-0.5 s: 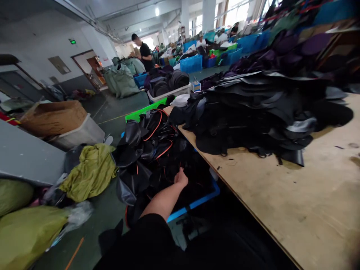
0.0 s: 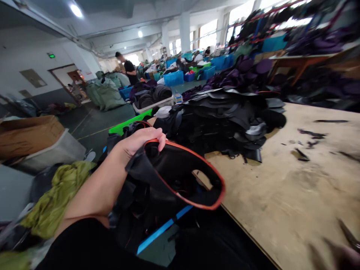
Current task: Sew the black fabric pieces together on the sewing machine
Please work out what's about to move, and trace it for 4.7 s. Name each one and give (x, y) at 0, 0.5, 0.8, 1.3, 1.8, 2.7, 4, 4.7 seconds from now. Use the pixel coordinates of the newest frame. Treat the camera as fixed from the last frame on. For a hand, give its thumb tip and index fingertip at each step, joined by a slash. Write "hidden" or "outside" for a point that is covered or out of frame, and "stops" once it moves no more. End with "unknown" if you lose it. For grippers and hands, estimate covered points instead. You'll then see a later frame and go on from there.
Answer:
black fabric piece with orange piping: (172, 174) (311, 234) (315, 229) (308, 229) outside (324, 219) outside outside
left hand: (160, 129)/(156, 145) (268, 197)/(263, 200) (294, 206)/(278, 173) (352, 177)/(341, 178) outside outside outside outside

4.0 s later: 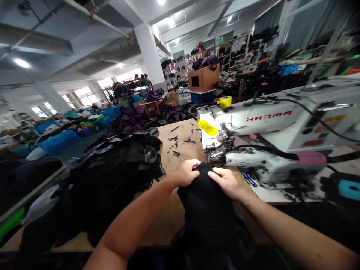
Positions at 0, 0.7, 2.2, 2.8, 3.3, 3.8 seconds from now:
black fabric piece with orange piping: (217, 248) (211, 242) (211, 228) (213, 224) (214, 213) (207, 188)
small oval black leather panel: (207, 201) (205, 194) (206, 186) (208, 182) (199, 163) (196, 161)
left hand: (200, 174)/(207, 169) (203, 160)/(206, 161) (206, 152)/(208, 152) (202, 152)/(201, 149) (209, 180)/(211, 175) (212, 164)/(213, 165)
right hand: (209, 172)/(209, 177) (209, 166)/(208, 171) (211, 159)/(209, 162) (212, 159)/(210, 160) (222, 178)/(219, 181) (218, 167)/(218, 171)

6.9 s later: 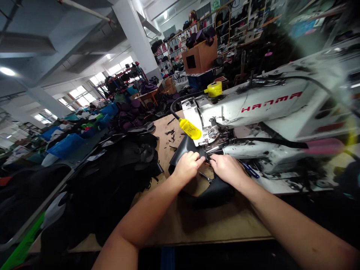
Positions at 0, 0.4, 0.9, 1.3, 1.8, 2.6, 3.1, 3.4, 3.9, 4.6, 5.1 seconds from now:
black scissors: (206, 178) (206, 178) (206, 178) (206, 178) (206, 178) (206, 178) (206, 178) (206, 178) (206, 178) (206, 178) (213, 186)
black fabric piece with orange piping: (205, 194) (202, 190) (213, 190) (204, 192) (180, 181) (198, 179) (211, 183) (217, 192) (178, 176) (175, 169) (176, 159)
small oval black leather panel: (184, 150) (183, 151) (181, 154) (182, 151) (183, 156) (184, 157) (186, 162) (187, 163) (185, 158) (184, 153) (185, 147)
left hand: (201, 163)/(204, 157) (205, 160)/(203, 160) (204, 160)/(203, 158) (203, 162)/(201, 163) (214, 162)/(213, 162) (187, 170)/(181, 158) (200, 185)/(203, 176) (210, 179)/(210, 180) (208, 163)/(207, 163) (207, 162)/(205, 161) (197, 158)/(198, 152)
right hand: (212, 160)/(213, 165) (209, 157)/(211, 163) (209, 161)/(212, 164) (205, 162)/(207, 164) (207, 162)/(206, 164) (205, 166)/(207, 168) (212, 172)/(215, 178) (211, 167)/(214, 173) (206, 160)/(208, 165) (206, 161)/(209, 168) (223, 189)/(218, 185)

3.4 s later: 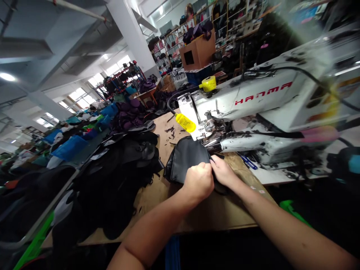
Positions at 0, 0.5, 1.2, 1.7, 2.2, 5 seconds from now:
black scissors: (215, 183) (215, 183) (215, 183) (210, 176) (206, 171) hidden
black fabric piece with orange piping: (217, 184) (178, 170) (176, 163) (175, 154) (183, 165) (186, 182)
small oval black leather panel: (187, 157) (185, 153) (183, 148) (184, 142) (185, 143) (180, 157)
left hand: (208, 170)/(209, 172) (206, 156)/(206, 156) (205, 155)/(203, 155) (196, 152)/(197, 146) (173, 149)/(174, 151) (128, 205)/(128, 206)
right hand: (210, 160)/(212, 165) (205, 153)/(206, 158) (204, 154)/(207, 161) (222, 181)/(217, 177) (207, 171)/(207, 167) unknown

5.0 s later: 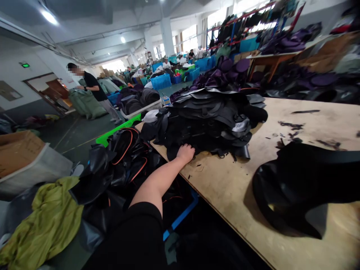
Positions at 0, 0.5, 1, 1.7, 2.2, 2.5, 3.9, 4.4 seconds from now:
black fabric piece with orange piping: (290, 202) (290, 202) (290, 202) (290, 202) (290, 202) (291, 190) (248, 194) hidden
long black leather panel: (188, 141) (214, 141) (224, 164) (325, 266) outside outside (334, 249) (357, 266)
left hand: (195, 151)/(192, 151) (199, 113)/(195, 121) (276, 130)/(244, 137) (310, 190)/(296, 183) outside (319, 160)/(330, 162) outside/(348, 186) outside/(350, 196)

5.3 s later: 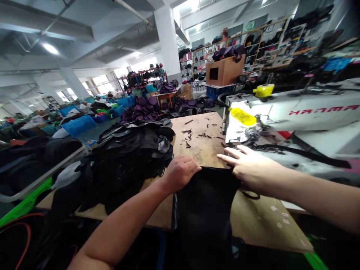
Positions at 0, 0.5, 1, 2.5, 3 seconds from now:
black fabric piece with orange piping: hidden (199, 152) hidden (197, 198) (197, 194)
long black leather panel: (205, 210) (201, 201) (208, 209) (208, 162) (201, 151)
left hand: (201, 167)/(196, 173) (194, 164)/(189, 170) (198, 167)/(192, 172) (223, 137)/(224, 136) (220, 156)/(220, 158)
right hand: (236, 184)/(239, 182) (231, 164)/(222, 160) (213, 166)/(220, 171) (233, 153)/(235, 162) (235, 159)/(232, 162)

